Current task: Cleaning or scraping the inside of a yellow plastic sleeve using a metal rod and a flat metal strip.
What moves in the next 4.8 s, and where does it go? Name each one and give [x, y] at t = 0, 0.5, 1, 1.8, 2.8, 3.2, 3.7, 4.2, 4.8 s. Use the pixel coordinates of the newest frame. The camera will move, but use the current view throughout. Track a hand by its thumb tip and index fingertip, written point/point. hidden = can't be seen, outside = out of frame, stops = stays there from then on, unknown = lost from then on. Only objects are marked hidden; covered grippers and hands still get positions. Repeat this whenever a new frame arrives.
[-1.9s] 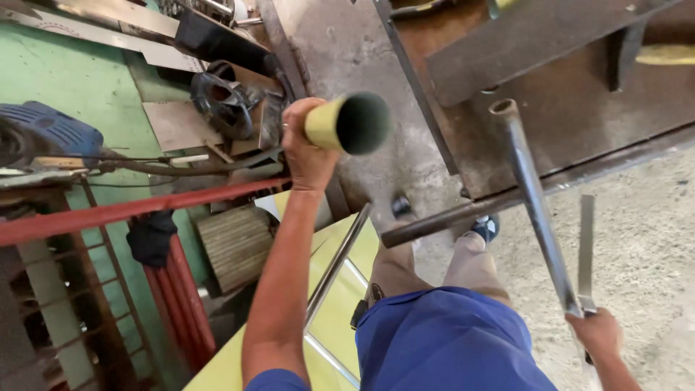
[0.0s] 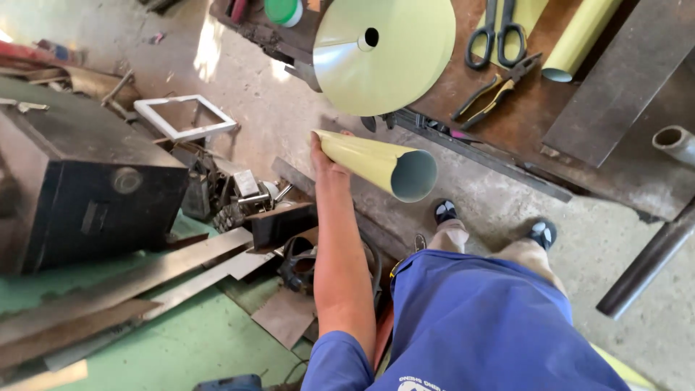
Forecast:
yellow tapered sleeve: [371, 163] [482, 183] outside outside outside outside outside outside outside
flat metal strip with black handle: hidden outside outside outside outside outside outside [689, 388] outside
left hand: [312, 133]/[334, 127] [400, 148]/[425, 144] [616, 358]/[639, 317] outside outside outside outside outside outside/[692, 332]

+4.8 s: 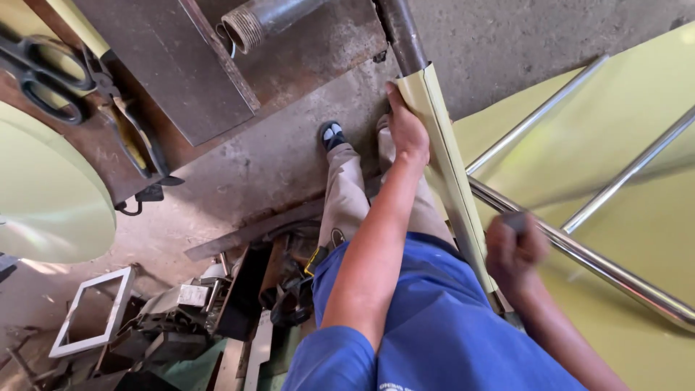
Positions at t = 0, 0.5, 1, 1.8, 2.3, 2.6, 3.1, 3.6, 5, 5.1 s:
yellow tapered sleeve: [451, 174] [456, 194] [447, 180] [447, 167] [454, 175] [450, 174] [464, 213] [501, 264] outside outside
flat metal strip with black handle: [532, 212] [475, 128] [560, 124] [460, 173] [482, 123] [469, 147] [532, 129] [487, 180] [348, 93] [279, 106]
left hand: [383, 87]/[417, 86] [389, 93]/[410, 100] [390, 88]/[432, 102] [386, 79]/[436, 95] [389, 81]/[422, 76] [380, 76]/[406, 77] [385, 121]/[406, 121] [475, 269]/[477, 228] [195, 238]/[186, 211] [177, 222]/[169, 204]
right hand: [507, 224]/[506, 232] [478, 210]/[491, 227] [491, 220]/[500, 237] [483, 229]/[493, 225] [474, 220]/[488, 233] [474, 227]/[488, 249] [464, 222]/[484, 229] [451, 272]/[460, 258] [392, 226]/[393, 185] [350, 233]/[346, 192]

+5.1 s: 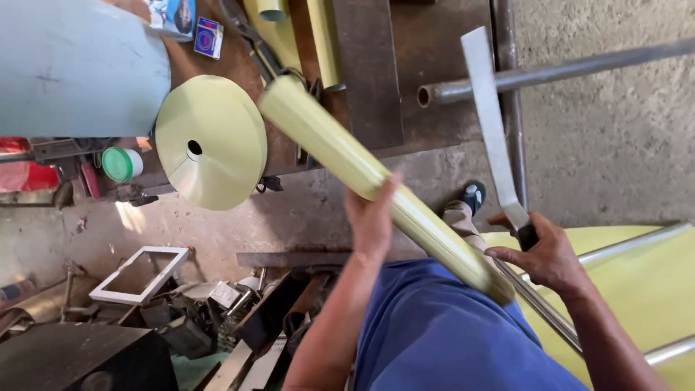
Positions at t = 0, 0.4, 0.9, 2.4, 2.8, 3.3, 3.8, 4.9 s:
yellow tapered sleeve: [382, 190] [245, 47] [190, 27] [190, 27] [190, 27] hidden hidden hidden
yellow tapered sleeve: [324, 43] [324, 43] [324, 43] [278, 115] [336, 213] [594, 209] outside [355, 272]
flat metal strip with black handle: [491, 130] [484, 75] [517, 35] outside [317, 1] stops
long metal pipe with threaded end: [586, 65] [586, 65] [586, 65] [586, 65] [586, 65] [586, 65] [586, 65] [465, 77]
left hand: [395, 174]/[377, 160] [290, 80]/[261, 66] [383, 10]/outside [322, 165]/[304, 153] [309, 301]/[282, 270] [485, 256]/[490, 207] [603, 228]/[590, 194] [358, 273]/[346, 257]
right hand: [491, 253]/[500, 218] [488, 202]/[502, 193] [497, 167]/[506, 165] [397, 29]/[407, 34] [436, 3]/[428, 16] [639, 233]/[616, 202] outside [484, 100]/[477, 72]

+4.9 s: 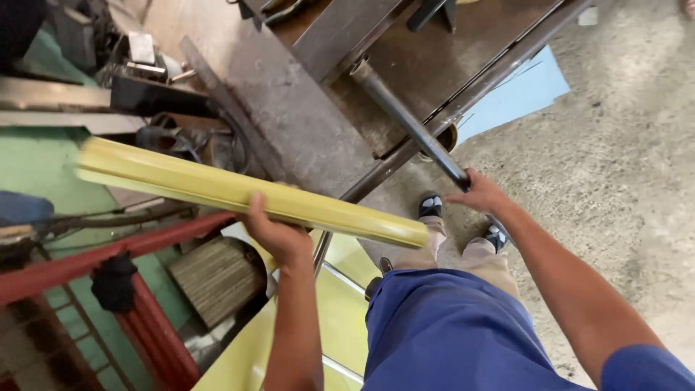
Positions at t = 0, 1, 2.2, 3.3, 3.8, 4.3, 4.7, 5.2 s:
yellow tapered sleeve: [252, 195] [325, 78] [506, 181] [480, 173] [459, 160] [455, 159] [456, 172] [455, 175]
flat metal strip with black handle: [427, 13] [427, 13] hidden hidden hidden hidden [502, 138] [474, 155]
long metal pipe with threaded end: [451, 168] [467, 201] [492, 180] [415, 128] stops
left hand: [253, 197]/[258, 181] [254, 26]/[276, 25] [514, 174]/[492, 171] [481, 152]/[458, 161] [469, 149]/[443, 160] [466, 148]/[445, 156] [442, 157]/[450, 157] [416, 162]/[447, 150]
right hand: [444, 193]/[460, 174] [469, 225]/[480, 220] [554, 251]/[549, 228] [523, 206]/[518, 187] unknown

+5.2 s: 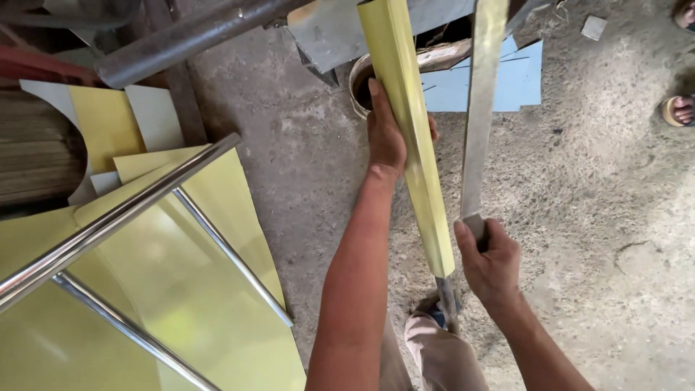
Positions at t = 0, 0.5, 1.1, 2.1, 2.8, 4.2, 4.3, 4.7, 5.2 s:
yellow tapered sleeve: [416, 141] [416, 141] [420, 152] [407, 172] [405, 140] [412, 141] [411, 149] [398, 126] [407, 124]
flat metal strip with black handle: [481, 114] [461, 120] [410, 152] [514, 287] [423, 183] [443, 113] [537, 160] [421, 151] [465, 149]
left hand: [370, 85]/[422, 100] [374, 93]/[420, 106] [379, 124]/[428, 135] [376, 124]/[415, 141] [383, 123]/[425, 138] [372, 115]/[416, 124] [375, 115]/[418, 128] [372, 109]/[414, 114] [363, 80]/[424, 102]
right hand: [461, 228]/[465, 239] [447, 211]/[452, 227] [422, 228]/[435, 242] [441, 298]/[442, 304] [435, 255]/[443, 266] [432, 210]/[444, 227] [444, 212]/[448, 228] [438, 225]/[445, 238] [421, 229]/[445, 234]

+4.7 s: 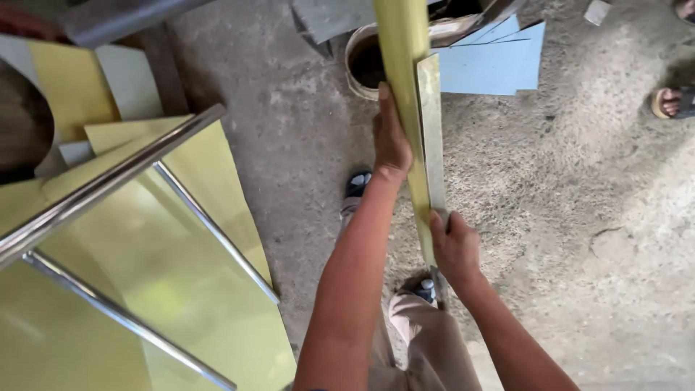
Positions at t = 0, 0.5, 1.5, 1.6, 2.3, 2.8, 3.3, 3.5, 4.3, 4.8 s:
yellow tapered sleeve: [412, 114] [421, 112] [418, 156] [418, 157] [414, 173] [413, 170] [411, 161] [406, 162] [415, 93] [419, 126]
flat metal strip with black handle: [432, 141] [479, 142] [497, 175] [510, 192] [442, 287] [429, 229] [562, 302] [437, 204] [474, 204] [458, 219]
long metal pipe with threaded end: [438, 285] [438, 285] [438, 285] [438, 285] [438, 285] [438, 285] [438, 285] [438, 285] [452, 258] [437, 269]
left hand: [384, 94]/[429, 102] [377, 62]/[441, 89] [406, 127]/[429, 139] [398, 127]/[423, 140] [379, 132]/[415, 143] [377, 131]/[412, 134] [371, 119]/[407, 126] [374, 113]/[412, 123] [394, 129]/[433, 133] [394, 143]/[434, 153]
right hand: [446, 220]/[453, 233] [428, 223]/[452, 229] [445, 236]/[452, 243] [450, 259]/[453, 264] [441, 296]/[442, 297] [430, 289]/[440, 300] [473, 283]/[468, 294] [440, 273]/[452, 286] [434, 270]/[449, 261] [418, 275]/[438, 277]

